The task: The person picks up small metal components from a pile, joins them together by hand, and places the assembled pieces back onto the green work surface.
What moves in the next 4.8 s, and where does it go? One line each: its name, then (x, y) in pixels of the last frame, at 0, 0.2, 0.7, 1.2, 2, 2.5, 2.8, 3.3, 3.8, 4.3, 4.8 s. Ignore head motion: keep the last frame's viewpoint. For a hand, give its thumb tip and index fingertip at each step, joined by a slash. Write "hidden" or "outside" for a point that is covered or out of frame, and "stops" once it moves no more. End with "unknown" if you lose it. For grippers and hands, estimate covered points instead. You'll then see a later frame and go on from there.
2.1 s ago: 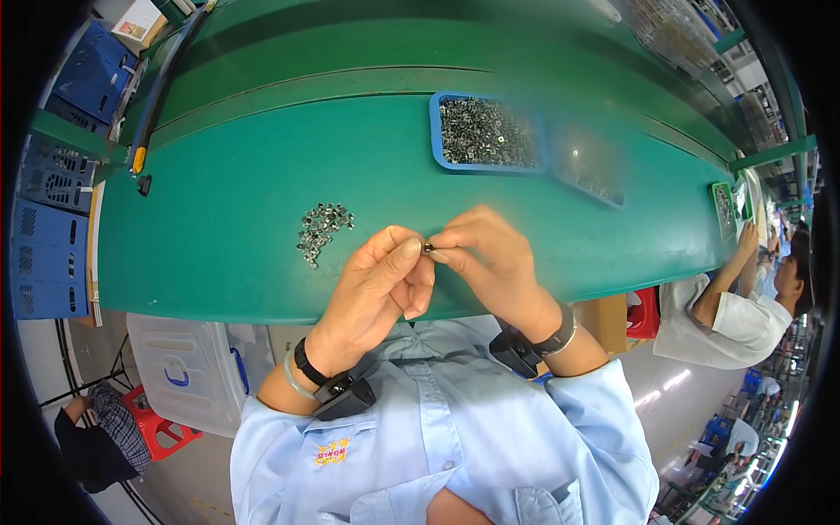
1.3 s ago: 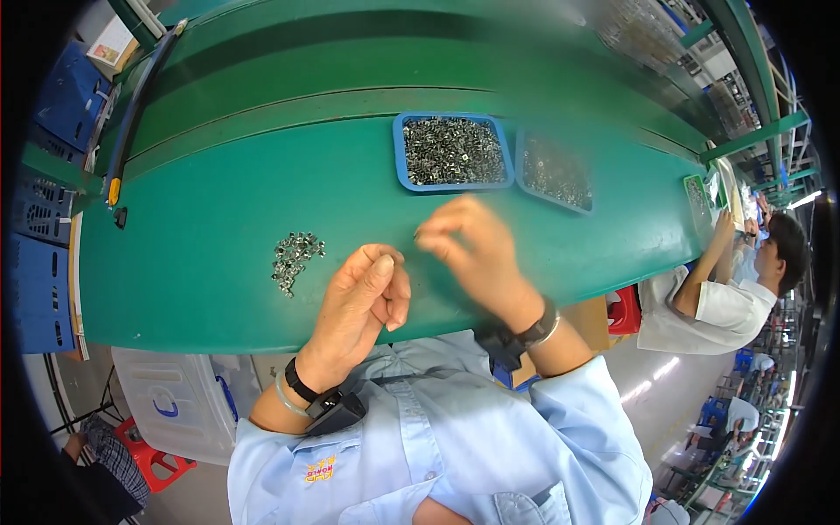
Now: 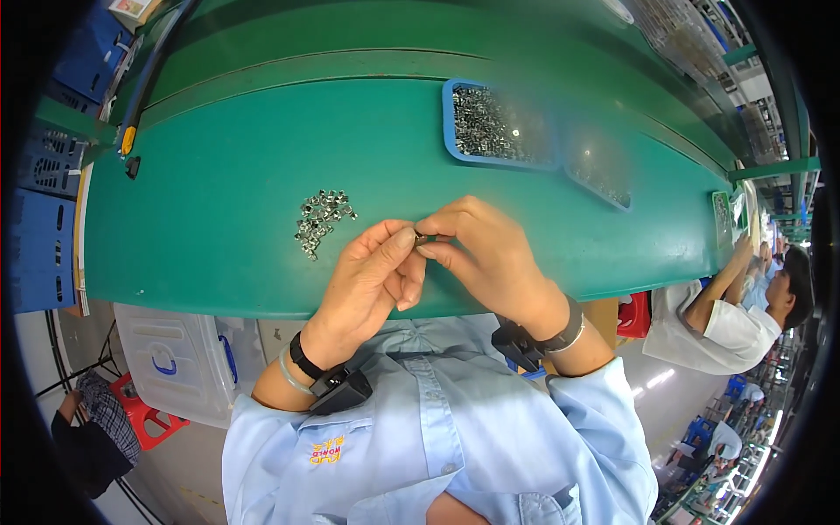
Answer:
small metal component: (420, 238) (425, 237) (421, 238) (421, 240) (421, 245) (427, 250) (429, 257) (433, 261) (437, 247) (441, 251) (445, 257)
left hand: (402, 230)/(422, 237) (410, 230)/(429, 240) (407, 228)/(424, 245) (403, 231)/(421, 245) (409, 234)/(415, 248) (408, 239)/(421, 250) (409, 244)/(423, 253) (415, 245)/(424, 258) (417, 233)/(424, 249) (422, 236)/(430, 252) (433, 242)/(438, 254)
right hand: (429, 251)/(430, 232) (435, 248)/(439, 231) (430, 247)/(434, 232) (428, 248)/(433, 236) (429, 256)/(429, 243) (436, 259)/(439, 247) (434, 265)/(437, 253) (437, 269)/(440, 257) (439, 258)/(445, 249) (444, 260)/(448, 251) (447, 264)/(450, 255)

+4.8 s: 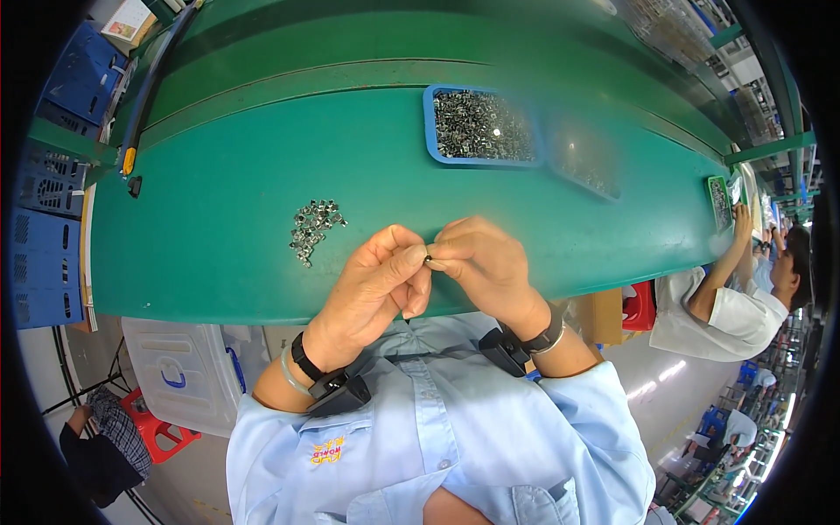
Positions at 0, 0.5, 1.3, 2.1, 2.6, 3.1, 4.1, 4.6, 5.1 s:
small metal component: hidden hidden hidden hidden (390, 224) (405, 241) (412, 257) (419, 259) (417, 264)
left hand: (414, 245)/(421, 256) (385, 246)/(398, 253) (364, 267)/(377, 271) unknown
right hand: (431, 266)/(433, 256) (503, 148)/(508, 139) (413, 193)/(393, 188) (403, 185)/(395, 173) (404, 229)/(400, 214) (415, 247)/(414, 232) (418, 260)/(422, 248) (421, 269)/(427, 255) (419, 272)/(422, 261)

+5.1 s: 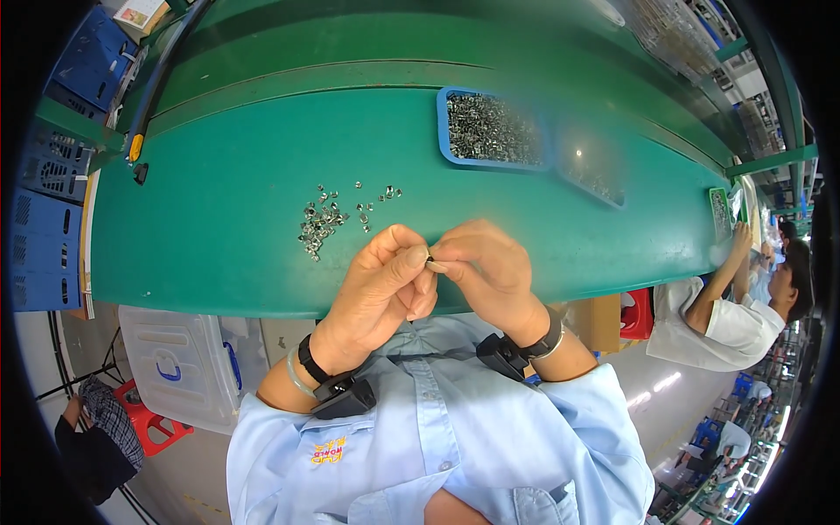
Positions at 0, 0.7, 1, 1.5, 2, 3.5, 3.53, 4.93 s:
small metal component: (430, 259) (441, 250) (445, 227) hidden hidden hidden hidden hidden
small metal component: (399, 193) (399, 193) (399, 193) (399, 193) (412, 220) (430, 244) (430, 244) (439, 254)
left hand: (414, 243)/(420, 258) (421, 232)/(428, 255) (412, 229)/(421, 239) (380, 238)/(391, 238) (385, 225)/(396, 228) (413, 237)/(422, 252) (414, 236)/(423, 251) (422, 234)/(426, 257)
right hand: (432, 267)/(436, 255) (439, 257)/(444, 248) (457, 229)/(463, 222) (447, 188)/(440, 169) (422, 226)/(421, 215) (437, 250)/(439, 239) (438, 249)/(440, 239) (439, 260)/(445, 251)

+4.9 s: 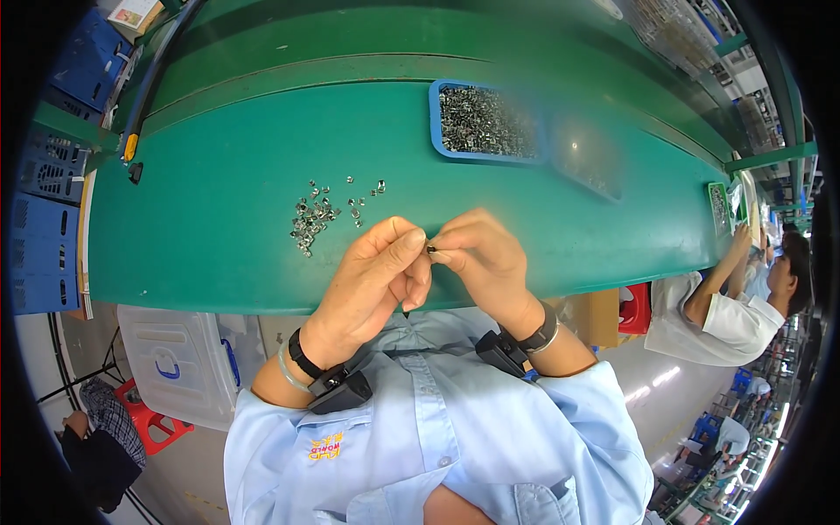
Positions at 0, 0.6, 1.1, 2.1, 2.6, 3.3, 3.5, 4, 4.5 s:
small metal component: (381, 184) (381, 184) (381, 184) (416, 226) (422, 232) (420, 227) (427, 235) (430, 249) (429, 243)
left hand: (413, 228)/(418, 251) (419, 233)/(426, 246) (388, 244)/(399, 244) (400, 223)/(413, 228) (408, 223)/(420, 234) (407, 224)/(414, 234) (403, 223)/(416, 237) (411, 235)/(421, 248) (414, 225)/(425, 244)
right hand: (431, 254)/(437, 244) (431, 249)/(439, 241) (501, 134)/(500, 121) (427, 234)/(425, 217) (430, 240)/(434, 230) (430, 239)/(431, 230) (432, 244)/(435, 234) (433, 257)/(435, 244) (434, 251)/(438, 242)

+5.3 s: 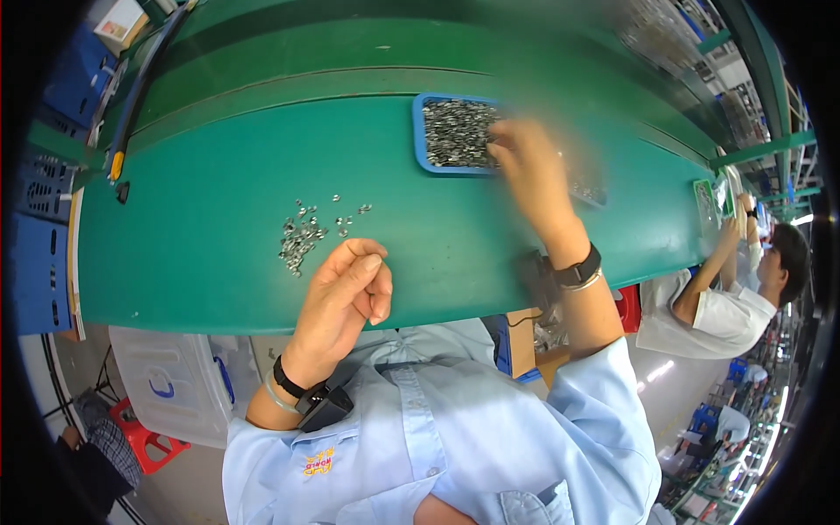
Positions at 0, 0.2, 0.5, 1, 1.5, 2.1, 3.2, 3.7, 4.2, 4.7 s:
small metal component: (367, 207) (367, 207) (363, 206) (399, 241) (416, 249) (416, 259) (423, 270) (428, 262) hidden hidden
left hand: (368, 254)/(380, 252) (362, 263)/(374, 260) (356, 263)/(369, 261) (385, 241)/(405, 249) (397, 241)/(413, 253) (399, 247)/(411, 251) (404, 258)/(417, 262) (401, 251)/(413, 262) (365, 263)/(377, 271) (359, 258)/(372, 262)
right hand: (489, 151)/(492, 141) (430, 181)/(431, 166) (377, 213)/(378, 199) (408, 250)/(403, 239) (423, 254)/(424, 241) (419, 264)/(424, 254) (426, 276)/(428, 269) (433, 265)/(435, 257) (423, 180)/(418, 168) (382, 220)/(381, 212)

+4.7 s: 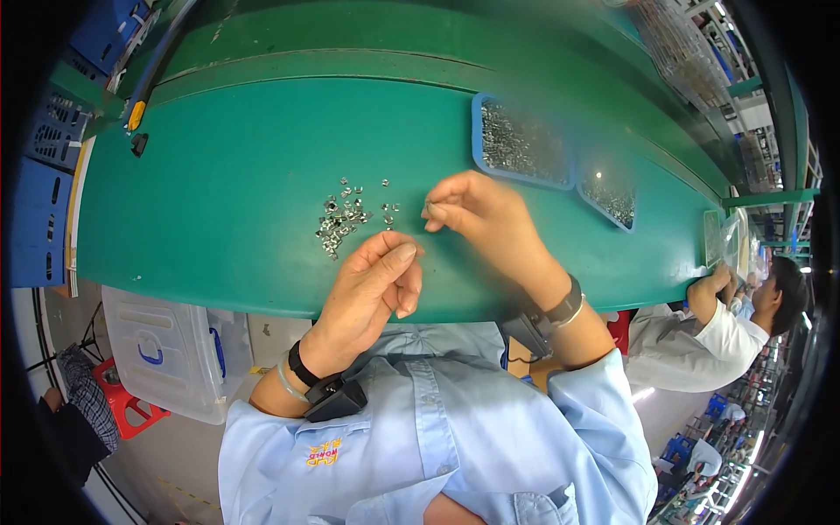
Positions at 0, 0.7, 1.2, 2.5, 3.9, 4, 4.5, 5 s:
small metal component: (428, 206) (459, 230) (456, 243) (464, 255) (475, 269) (475, 269) (474, 265) (472, 261)
left hand: (408, 247)/(419, 254) (448, 229)/(452, 232) (443, 232)/(449, 245) (450, 242)/(459, 253) (458, 256)/(463, 267) (459, 257)/(462, 267) (462, 255)/(465, 265) (466, 245)/(465, 251)
right hand: (433, 212)/(432, 203) (469, 238)/(460, 224) (461, 251)/(462, 240) (464, 263)/(471, 257) (470, 274)/(479, 266) (471, 274)/(478, 268) (470, 273)/(476, 264) (472, 263)/(478, 256)

